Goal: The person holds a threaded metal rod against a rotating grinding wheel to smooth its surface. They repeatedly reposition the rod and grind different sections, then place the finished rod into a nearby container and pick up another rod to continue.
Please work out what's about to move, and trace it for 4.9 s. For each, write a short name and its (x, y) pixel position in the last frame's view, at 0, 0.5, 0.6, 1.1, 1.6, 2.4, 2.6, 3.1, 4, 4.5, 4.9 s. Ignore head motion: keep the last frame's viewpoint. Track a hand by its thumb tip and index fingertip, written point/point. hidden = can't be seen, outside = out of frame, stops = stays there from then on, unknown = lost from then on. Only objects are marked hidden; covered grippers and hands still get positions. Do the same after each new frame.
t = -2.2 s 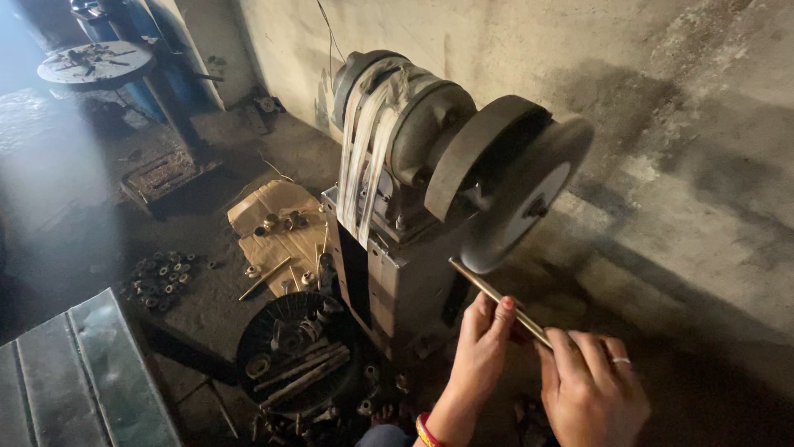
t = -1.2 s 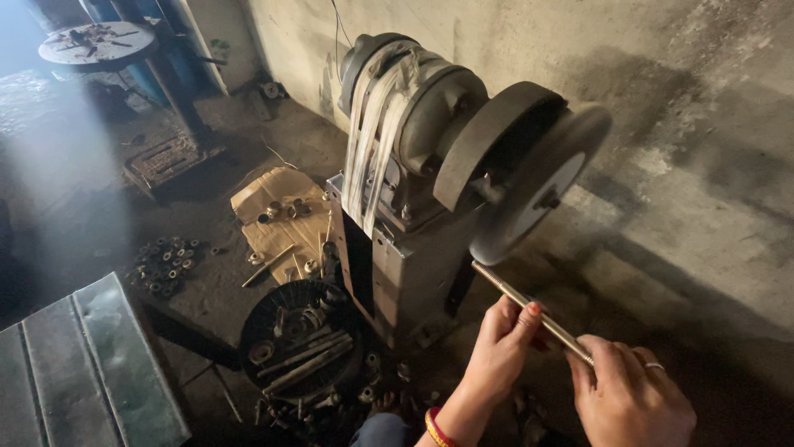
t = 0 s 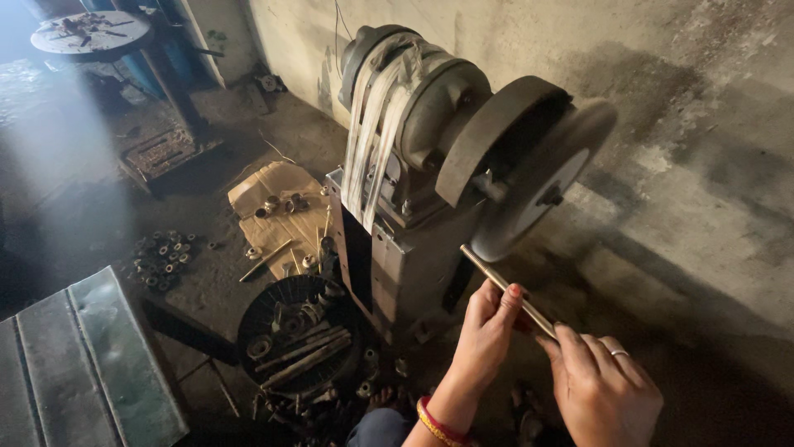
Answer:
threaded metal rod: (517, 299) (516, 295) (516, 294) (515, 294) (531, 306) (534, 309) (535, 312) (536, 313) (529, 311) stops
left hand: (516, 284)/(523, 296) (511, 280)/(519, 290) (511, 276)/(518, 288) (509, 278)/(519, 291) (525, 290)/(532, 298) (533, 293)/(535, 304) (533, 299)/(537, 310) (534, 299)/(535, 310) (528, 295)/(530, 305) (527, 293)/(531, 300) (523, 291)/(527, 297)
right hand: (546, 339)/(564, 326) (553, 331)/(562, 319) (553, 329)/(564, 324) (547, 327)/(564, 323) (568, 330)/(588, 329) (567, 340)/(590, 340) (570, 343)/(595, 344) (570, 344)/(593, 349) (559, 349)/(580, 350) (556, 351)/(574, 344) (554, 360)/(573, 338)

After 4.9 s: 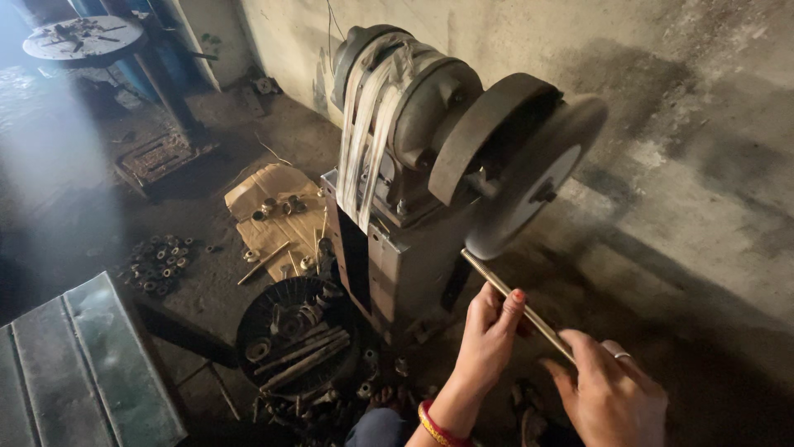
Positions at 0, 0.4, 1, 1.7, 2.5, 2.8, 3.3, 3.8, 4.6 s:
right hand: (552, 356)/(571, 334) (560, 324)/(575, 321) (556, 325)/(574, 319) (554, 320)/(573, 318) (569, 323)/(586, 328) (561, 324)/(585, 326) (563, 325)/(587, 328) (560, 323)/(579, 324) (560, 329)/(586, 328)

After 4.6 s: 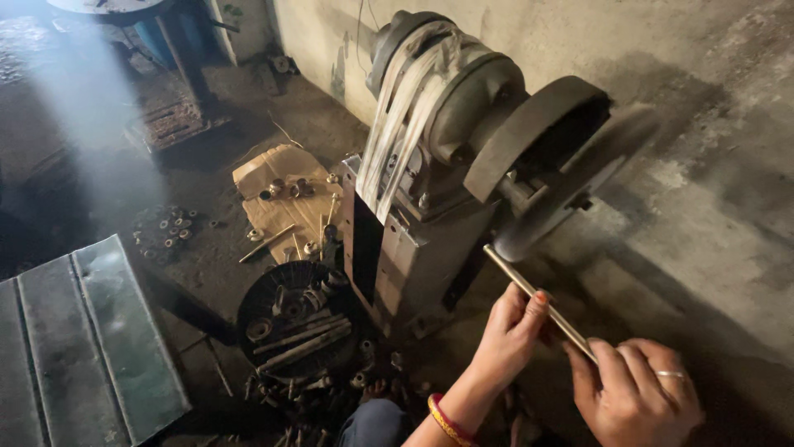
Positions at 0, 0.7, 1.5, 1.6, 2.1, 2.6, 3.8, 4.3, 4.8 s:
threaded metal rod: (543, 305) (556, 317) (557, 323) (559, 324) (558, 325) (553, 322) (541, 306) (547, 308) (545, 300)
left hand: (542, 294)/(544, 302) (557, 308)/(556, 311) (558, 312)/(555, 315) (560, 314)/(555, 316) (560, 315)/(559, 314) (558, 308)/(553, 310) (552, 299)/(542, 293) (561, 302)/(548, 288) (563, 299)/(549, 290)
right hand: (573, 340)/(600, 341) (594, 355)/(616, 358) (582, 363)/(614, 375) (588, 368)/(616, 378) (590, 362)/(615, 372) (588, 364)/(607, 359) (572, 340)/(593, 333) (580, 341)/(598, 345) (575, 334)/(596, 329)

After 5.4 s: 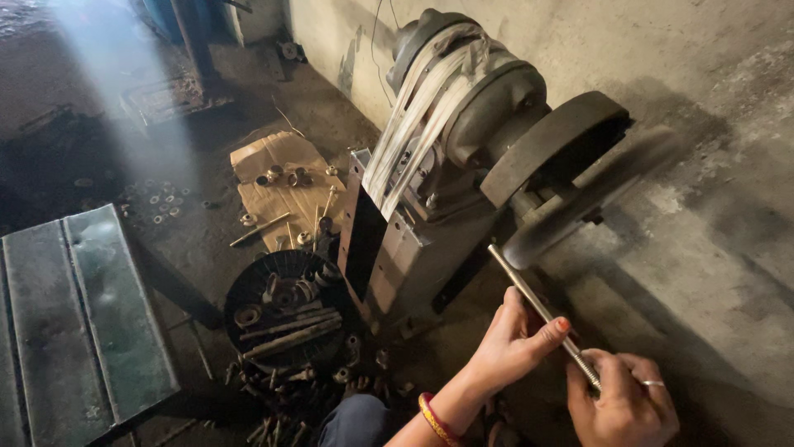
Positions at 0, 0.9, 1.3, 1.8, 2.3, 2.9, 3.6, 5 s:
left hand: (565, 322)/(543, 305) (566, 325)/(542, 306) (564, 325)/(541, 304) (566, 327)/(542, 308) (567, 333)/(543, 309) (571, 334)/(544, 307) (571, 354)/(539, 315) (575, 365)/(554, 315)
right hand: (575, 349)/(588, 351) (567, 339)/(584, 345) (573, 349)/(584, 347) (568, 344)/(582, 346) (566, 360)/(580, 344) (567, 350)/(581, 345) (572, 365)/(586, 358) (579, 368)/(597, 364)

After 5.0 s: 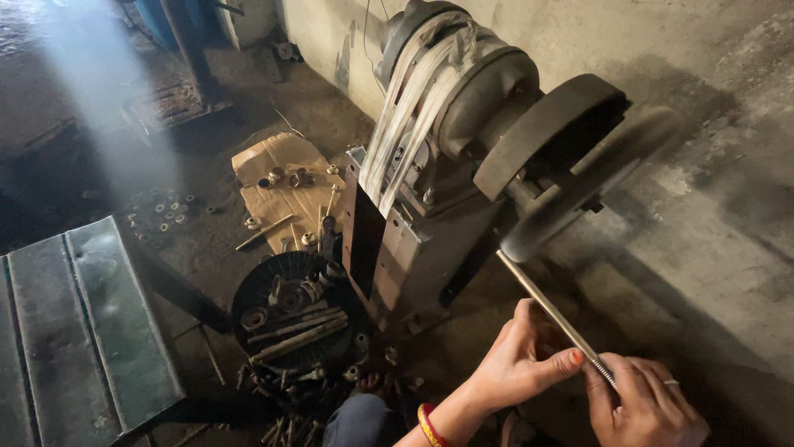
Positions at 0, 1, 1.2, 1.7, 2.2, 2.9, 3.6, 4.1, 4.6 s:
threaded metal rod: (560, 320) (563, 328) (561, 329) (554, 326) (550, 331) (545, 326) (482, 343) (432, 341) (434, 316)
left hand: (581, 357)/(559, 306) (587, 369)/(561, 312) (586, 365)/(558, 310) (579, 366)/(560, 313) (567, 361)/(553, 314) (565, 359)/(552, 306) (510, 348)/(527, 326) (462, 311)/(468, 313) (461, 287)/(462, 279)
right hand: (587, 358)/(606, 353) (592, 370)/(605, 360) (588, 370)/(603, 359) (584, 367)/(591, 361) (567, 372)/(588, 364) (568, 361)/(575, 365) (494, 389)/(469, 366) (415, 375)/(404, 346) (394, 362)/(378, 349)

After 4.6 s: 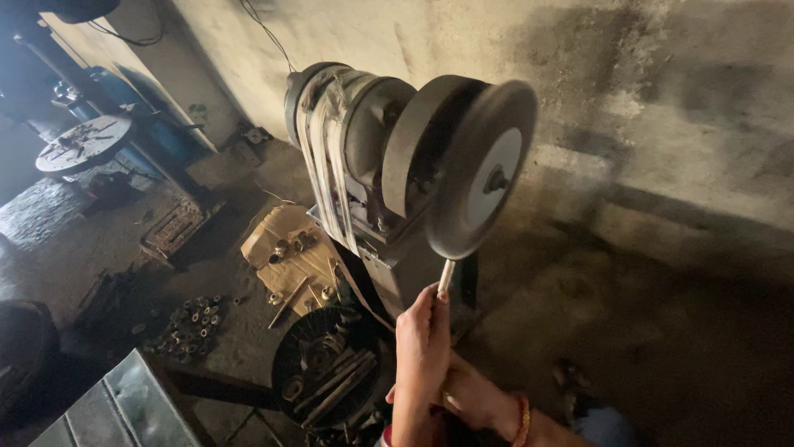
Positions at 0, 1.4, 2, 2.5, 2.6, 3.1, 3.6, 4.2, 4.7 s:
threaded metal rod: (433, 329) (434, 327) (439, 326) (470, 339) (470, 344) (435, 307) (387, 378) (282, 301) hidden
left hand: (443, 294)/(445, 285) (443, 287)/(445, 290) (448, 283)/(447, 294) (453, 359)/(478, 350) (458, 357)/(487, 353) (395, 287)/(421, 287) (378, 352)/(371, 349) (272, 275)/(271, 269) (320, 355)/(314, 339)
right hand: (415, 386)/(397, 378) (414, 379)/(400, 356) (420, 373)/(410, 367) (474, 340)/(459, 330) (486, 333)/(481, 327) (474, 359)/(475, 338) (451, 390)/(439, 348) (517, 338)/(517, 313) (508, 380)/(498, 349)

